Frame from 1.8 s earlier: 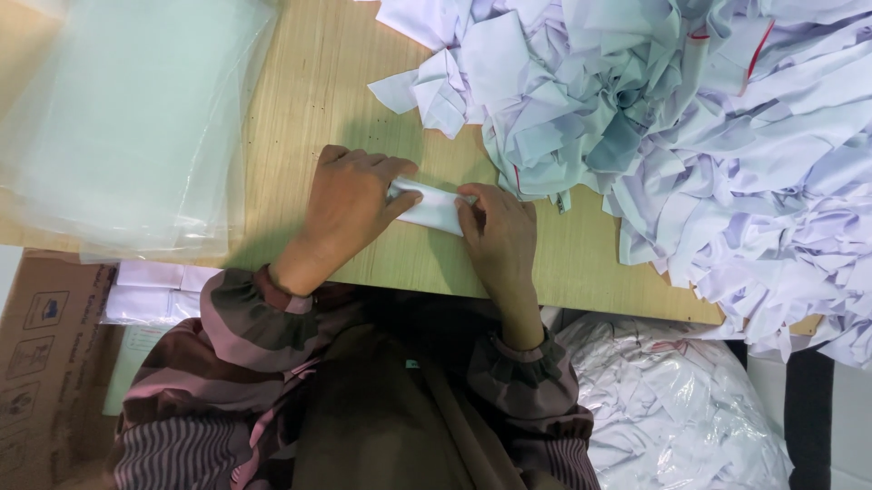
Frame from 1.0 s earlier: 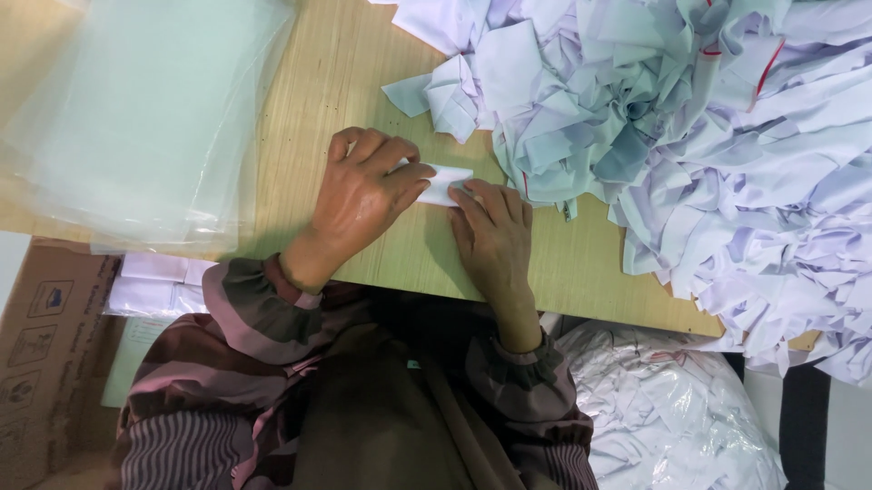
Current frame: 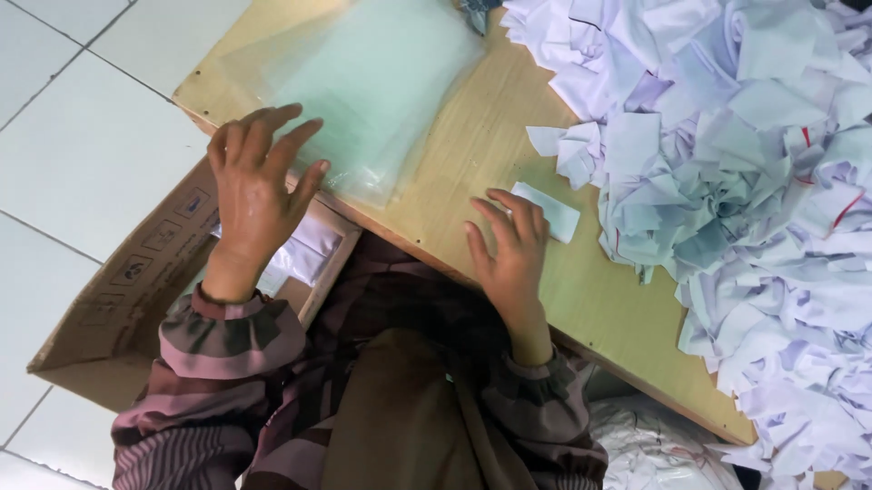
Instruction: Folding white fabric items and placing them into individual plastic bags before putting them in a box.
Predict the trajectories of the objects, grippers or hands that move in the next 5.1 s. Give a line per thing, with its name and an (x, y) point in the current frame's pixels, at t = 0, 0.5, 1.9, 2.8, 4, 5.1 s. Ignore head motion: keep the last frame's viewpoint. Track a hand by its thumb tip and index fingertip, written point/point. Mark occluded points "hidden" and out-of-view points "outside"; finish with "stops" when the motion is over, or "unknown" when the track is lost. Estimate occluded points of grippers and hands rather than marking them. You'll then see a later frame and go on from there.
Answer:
folded white fabric bundle: (546, 212) (546, 212) (549, 216) (551, 264) (610, 285) (575, 256)
clear plastic bag: hidden (349, 82) (465, 166) (498, 183) (493, 189) (508, 242)
left hand: (325, 158)/(317, 123) (325, 163)/(294, 100) (454, 241)/(450, 239) (549, 288)/(544, 242) (523, 260)/(523, 259) (525, 257)/(535, 217)
right hand: (469, 223)/(473, 201) (357, 165)/(360, 149) (560, 223)/(566, 220) (554, 282)/(557, 277) (607, 305)/(619, 305) (569, 276)/(573, 270)

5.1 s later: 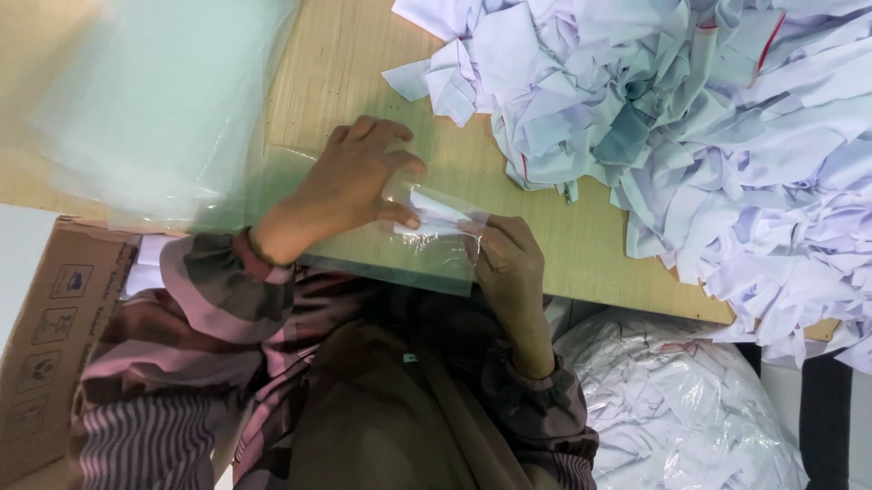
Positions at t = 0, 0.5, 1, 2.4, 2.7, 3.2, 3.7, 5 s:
folded white fabric bundle: (441, 215) (471, 146) (406, 190) (321, 135) (309, 103) stops
clear plastic bag: (375, 220) (470, 181) (463, 148) (335, 81) (331, 73) stops
wide tapered white fabric piece: (452, 82) (452, 82) (452, 82) (452, 82) (452, 82) (499, 53) (516, 66) (545, 93)
left hand: (413, 225)/(413, 175) (482, 153)/(473, 122) (466, 127)/(452, 69) (349, 78)/(347, 44) (350, 84)/(349, 46) (463, 111)/(476, 63) (499, 82)/outside (499, 120)/(499, 93)
right hand: (465, 230)/(464, 223) (613, 162)/(626, 109) (494, 166)/(504, 119) (344, 183)/(345, 104) (346, 182)/(345, 106) (496, 89)/(502, 54) (566, 64)/(551, 64) (603, 81)/(604, 79)

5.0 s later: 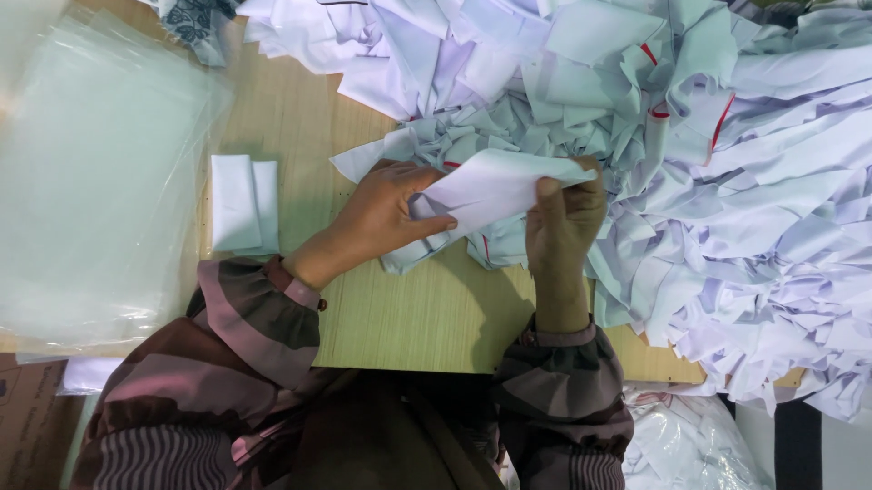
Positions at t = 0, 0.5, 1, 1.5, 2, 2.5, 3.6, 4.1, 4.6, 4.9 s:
wide tapered white fabric piece: (497, 188) (526, 182) (522, 205) (401, 324) (396, 331) (393, 355) (366, 406) stops
narrow white fabric strip: hidden hidden hidden (389, 243) (389, 243) (389, 243) (397, 330) (389, 380) (402, 372) (434, 361)
left hand: (451, 219)/(448, 192) (459, 239)/(465, 213) (434, 242)/(449, 192) (314, 308)/(312, 269) (350, 353)/(335, 349) (370, 413)/(361, 350) (362, 353)/(341, 292) (404, 349)/(400, 336) (383, 345)/(384, 333) (417, 327)/(420, 309)
right hand: (555, 181)/(556, 174) (640, 165)/(638, 151) (650, 197)/(681, 183) (515, 337)/(522, 317) (469, 352)/(472, 349) (454, 385)/(474, 331) (433, 313)/(430, 307) (445, 346)/(420, 297) (452, 343)/(463, 314) (476, 342)/(487, 316)

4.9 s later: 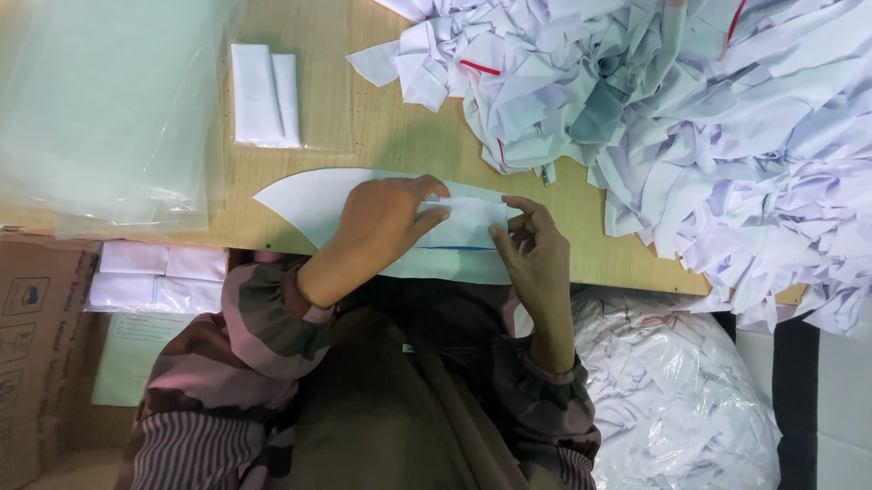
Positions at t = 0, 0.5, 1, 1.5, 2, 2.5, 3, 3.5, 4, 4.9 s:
wide tapered white fabric piece: (395, 229) (395, 229) (395, 229) (395, 229) (415, 224) (420, 205) (402, 200) (401, 202) (392, 202) (303, 196)
narrow white fabric strip: (461, 223) (469, 255) (433, 224) (439, 210) (438, 193) (438, 193) (423, 182) (422, 184) (412, 186) hidden
left hand: (439, 212)/(441, 197) (469, 271)/(503, 226) (372, 215)/(388, 181) (366, 195)/(368, 167) (354, 251)/(349, 246) (356, 198)/(350, 197) (458, 298)/(461, 233) (453, 309)/(459, 238) (444, 285)/(449, 227) (343, 249)/(334, 228)
right hand: (496, 225)/(507, 202) (455, 275)/(448, 217) (508, 233)/(508, 228) (518, 210)/(524, 202) (508, 269)/(509, 267) (514, 220)/(525, 222) (512, 219)/(523, 224) (513, 220)/(533, 206) (509, 212)/(528, 190) (342, 204)/(344, 174)

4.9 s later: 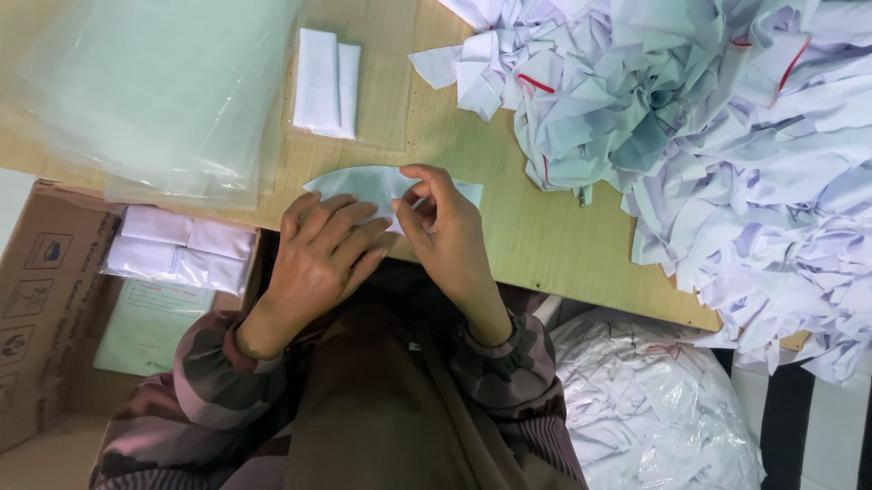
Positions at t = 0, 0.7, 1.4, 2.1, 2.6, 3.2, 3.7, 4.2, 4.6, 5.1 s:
wide tapered white fabric piece: (388, 195) (408, 203) (415, 195) (432, 228) (436, 229) (442, 213) (444, 210) (445, 205) (451, 197) (448, 204)
left hand: (389, 246)/(383, 224) (388, 232)/(384, 216) (365, 239)/(356, 220) (381, 278)/(397, 249) (416, 252)/(415, 251) (416, 230)/(422, 207) (425, 220)/(427, 231) (429, 218)/(419, 211) (431, 183)/(441, 161) (428, 189)/(430, 188)
right hand: (398, 203)/(404, 172) (453, 224)/(478, 229) (389, 246)/(407, 218) (431, 275)/(433, 272) (452, 260)/(455, 257) (452, 240)/(457, 242) (439, 256)/(446, 246) (453, 235)/(462, 227) (469, 204)/(476, 181) (463, 212)/(468, 203)

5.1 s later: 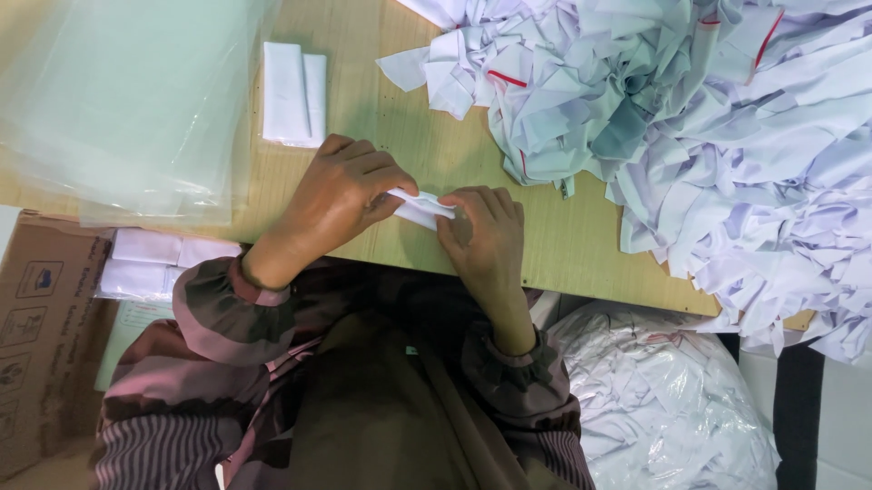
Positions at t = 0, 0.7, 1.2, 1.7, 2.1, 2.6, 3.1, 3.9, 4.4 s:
folded white fabric bundle: (294, 95) (294, 95) (299, 93) (317, 174) (349, 120) (352, 121) (355, 125) (358, 140) (322, 133)
clear plastic bag: (322, 71) (322, 71) (338, 75) (379, 195) (400, 158) (384, 176) (381, 173) (374, 182) (347, 178)
wide tapered white fabric piece: (422, 207) (418, 210) (418, 209) (560, 205) (542, 204) (534, 204) (505, 241) (382, 226) (344, 211)
left hand: (402, 193)/(403, 193) (412, 209)/(392, 205) (365, 142)/(366, 138) (332, 216)/(311, 214) (367, 187)/(378, 169) (396, 216)/(385, 202) (444, 239)/(439, 242) (458, 258)/(457, 255) (424, 286)/(418, 230)
right hand: (438, 213)/(443, 205) (430, 226)/(436, 211) (440, 225)/(443, 210) (552, 233)/(574, 215) (539, 230)/(560, 213) (537, 231)/(554, 216) (510, 266)/(524, 247) (433, 253)/(439, 258) (411, 265)/(406, 255)

